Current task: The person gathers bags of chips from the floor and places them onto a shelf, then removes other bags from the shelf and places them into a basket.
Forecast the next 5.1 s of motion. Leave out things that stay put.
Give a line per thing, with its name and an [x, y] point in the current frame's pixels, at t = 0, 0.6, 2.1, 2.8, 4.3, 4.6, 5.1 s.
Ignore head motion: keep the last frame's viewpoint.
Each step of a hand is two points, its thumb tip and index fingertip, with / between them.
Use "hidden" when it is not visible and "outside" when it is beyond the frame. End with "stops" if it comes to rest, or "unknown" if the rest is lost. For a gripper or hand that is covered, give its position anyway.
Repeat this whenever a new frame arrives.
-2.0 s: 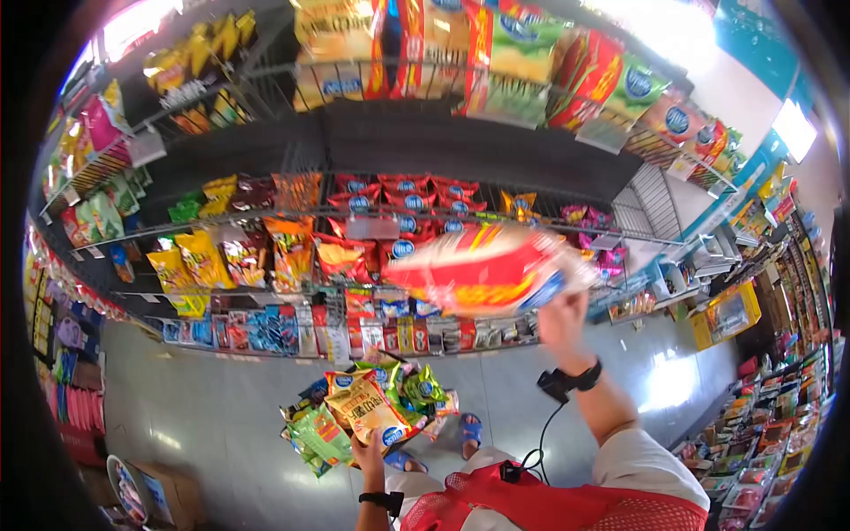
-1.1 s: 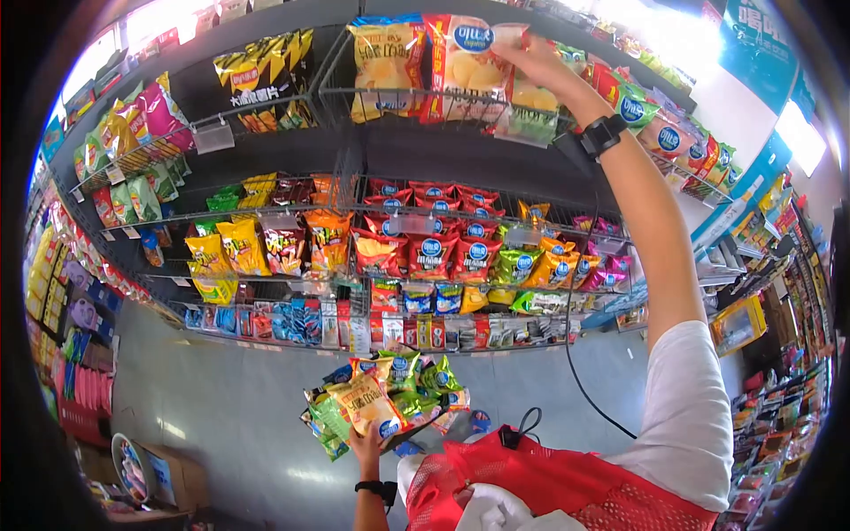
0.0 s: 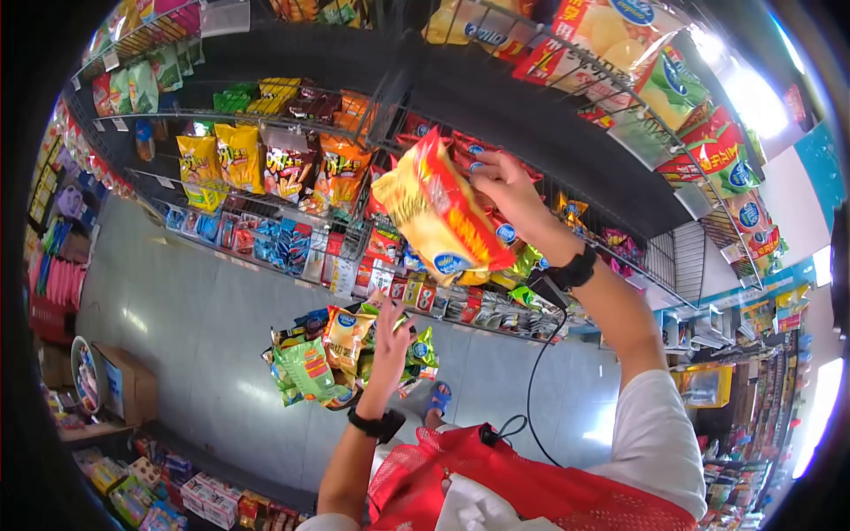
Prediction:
yellow chip bag with red stripe: [438, 212] [387, 290] [427, 319] [430, 356] [357, 365] [372, 363] [390, 349]
shiny green chip bag: [421, 352] [421, 352] [421, 352] [421, 352] [517, 150] [483, 98] [463, 78]
left hand: [400, 325]/[384, 298] [357, 367]/[353, 363] [415, 397]/[414, 390] [439, 378]/[414, 363] [367, 391]/[348, 376] [383, 388]/[364, 376] [403, 368]/[379, 360]
right hand: [474, 177]/[476, 160] [450, 319]/[447, 304] [435, 329]/[436, 325] [450, 342]/[453, 354] [548, 188]/[561, 143] [504, 115]/[514, 93] [496, 77]/[505, 73]

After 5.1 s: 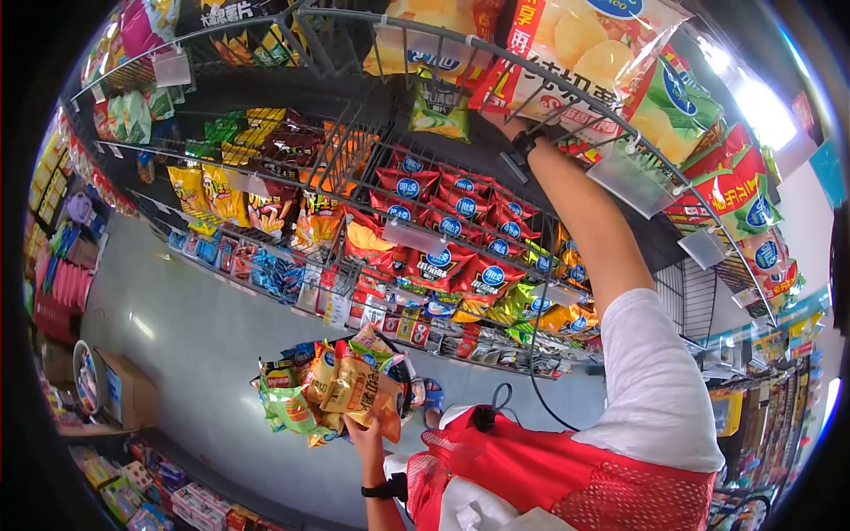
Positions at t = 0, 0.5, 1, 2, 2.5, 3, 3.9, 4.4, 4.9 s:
yellow chip bag with red stripe: [364, 394] [350, 406] [333, 415] [455, 153] [409, 127] hidden hidden hidden [431, 132]
yellow chip bag with red stripe: [323, 370] [323, 370] [323, 370] [323, 370] [323, 370] [323, 370] [329, 376] [336, 365] [373, 405]
shiny green chip bag: [366, 407] [366, 407] [366, 407] [366, 407] [366, 407] [366, 407] [364, 406] [382, 399] [405, 362]
left hand: [375, 414]/[353, 404] [365, 430]/[343, 418] [348, 442]/[328, 425] [341, 421]/[336, 411] [340, 421]/[336, 419] [337, 423]/[330, 420] [339, 377]/[322, 363] [340, 372]/[330, 353] [366, 427]/[358, 385]
right hand: [477, 104]/[491, 97] [432, 102]/[441, 105] [456, 120]/[461, 119] [484, 123]/[485, 119] [428, 115]/[435, 110] [447, 167]/[456, 153] [382, 418]/[375, 396] [401, 404]/[399, 386] [423, 392]/[424, 365]

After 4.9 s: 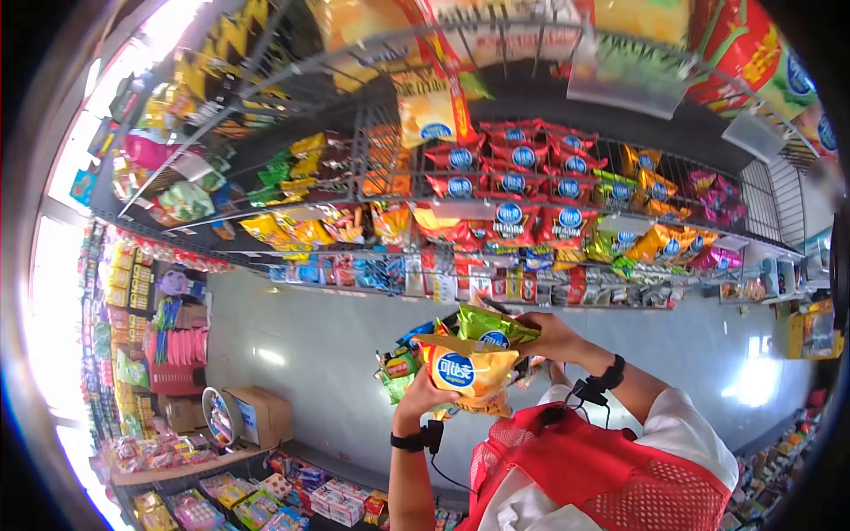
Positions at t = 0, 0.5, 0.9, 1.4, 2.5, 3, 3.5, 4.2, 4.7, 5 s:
yellow chip bag with red stripe: [467, 374] [501, 378] [615, 289] [608, 246] [457, 131] [428, 135] [437, 140] stops
shiny green chip bag: [495, 327] [517, 311] [634, 158] [638, 148] [554, 126] [557, 114] hidden hidden hidden hidden
left hand: [461, 397]/[453, 358] [499, 415]/[481, 342] [565, 308]/[585, 221] [552, 226]/[589, 169] [458, 139]/[419, 121] [436, 146]/[414, 127] [436, 188]/[420, 167] [441, 409]/[440, 408] [409, 402]/[394, 399] [422, 402]/[402, 398]
right hand: [512, 354]/[512, 327] [552, 347]/[562, 284] [670, 239]/[704, 155] [680, 205]/[705, 170] [576, 87]/[582, 87] [582, 84]/[578, 84] [584, 93]/[575, 91] [525, 106]/[524, 103] [512, 288]/[505, 282] [442, 381]/[443, 369]

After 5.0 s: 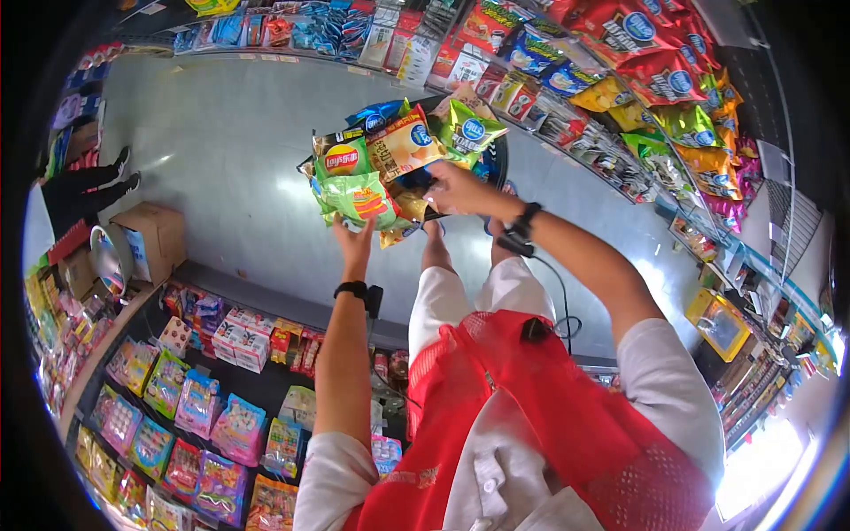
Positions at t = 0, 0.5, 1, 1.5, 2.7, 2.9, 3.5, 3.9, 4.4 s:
light green chip bag with red stripe: [360, 200] [398, 167] [362, 154] [357, 165] [451, 155] [484, 143] [814, 162] hidden hidden
left hand: [371, 217]/[340, 207] [366, 196]/[343, 188] [336, 174]/[328, 171] [352, 178]/[325, 163] [357, 176]/[332, 165] [477, 168]/[452, 140] unknown
right hand: [432, 195]/[430, 175] [408, 194]/[422, 165] [369, 182]/[382, 151] [369, 170]/[380, 152] [457, 160]/[459, 147] [497, 175]/[504, 139] unknown

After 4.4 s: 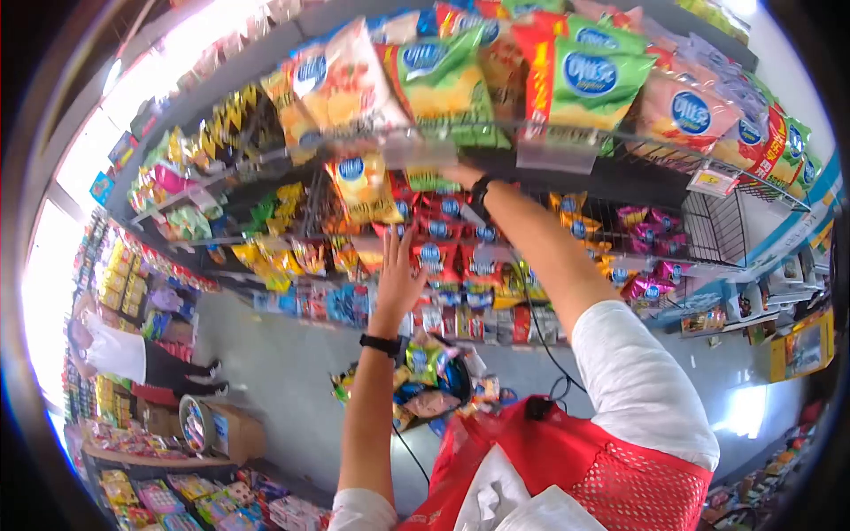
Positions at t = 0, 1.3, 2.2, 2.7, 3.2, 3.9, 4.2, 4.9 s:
shiny green chip bag: [422, 362] [423, 358] [419, 356] [434, 358] [417, 363] [420, 363] [423, 365] [442, 373]
yellow chip bag with red stripe: [376, 366] [376, 366] [376, 366] [388, 367] [393, 365] [394, 369] [392, 369] [416, 376]
yellow chip bag with red stripe: hidden [392, 412] [394, 398] hidden hidden hidden hidden [395, 374]
left hand: [423, 267]/[408, 232] [393, 425]/[382, 409] [398, 407]/[390, 401] [387, 375]/[383, 362] [395, 364]/[392, 361] [398, 369]/[394, 362] [400, 368]/[394, 362] [404, 385]/[388, 374]
right hand: [430, 166]/[431, 154] [419, 371]/[432, 363] [415, 368]/[426, 357] [441, 361]/[440, 361] [431, 361]/[414, 365] [431, 360]/[416, 366] [434, 362]/[420, 367] [453, 368]/[448, 373]

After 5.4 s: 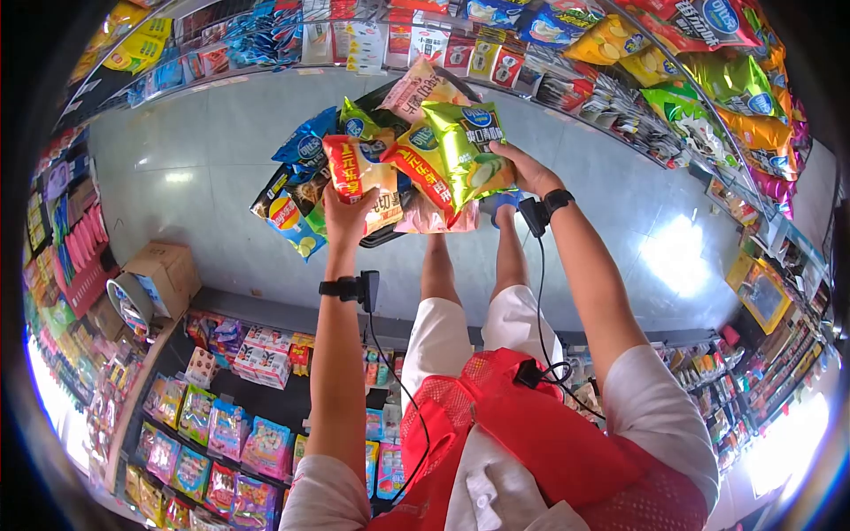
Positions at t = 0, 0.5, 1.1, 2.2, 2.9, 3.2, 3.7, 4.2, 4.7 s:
shiny green chip bag: [470, 150] [483, 148] [482, 144] [479, 152] [446, 113] [479, 142] hidden hidden hidden
yellow chip bag with red stripe: [420, 162] [434, 151] hidden hidden hidden hidden hidden hidden hidden
yellow chip bag with red stripe: [364, 179] [391, 185] [421, 162] [421, 174] [431, 173] [480, 239] hidden hidden hidden
left hand: [375, 189]/[353, 176] [372, 202]/[384, 192] [410, 168]/[417, 163] [410, 178]/[405, 162] [445, 192]/[424, 154] [465, 280]/[436, 214] unknown
right hand: [491, 144]/[480, 146] [506, 142]/[490, 145] [484, 146]/[480, 135] [473, 165]/[474, 144] [464, 166]/[458, 133] [516, 279]/[539, 155] unknown

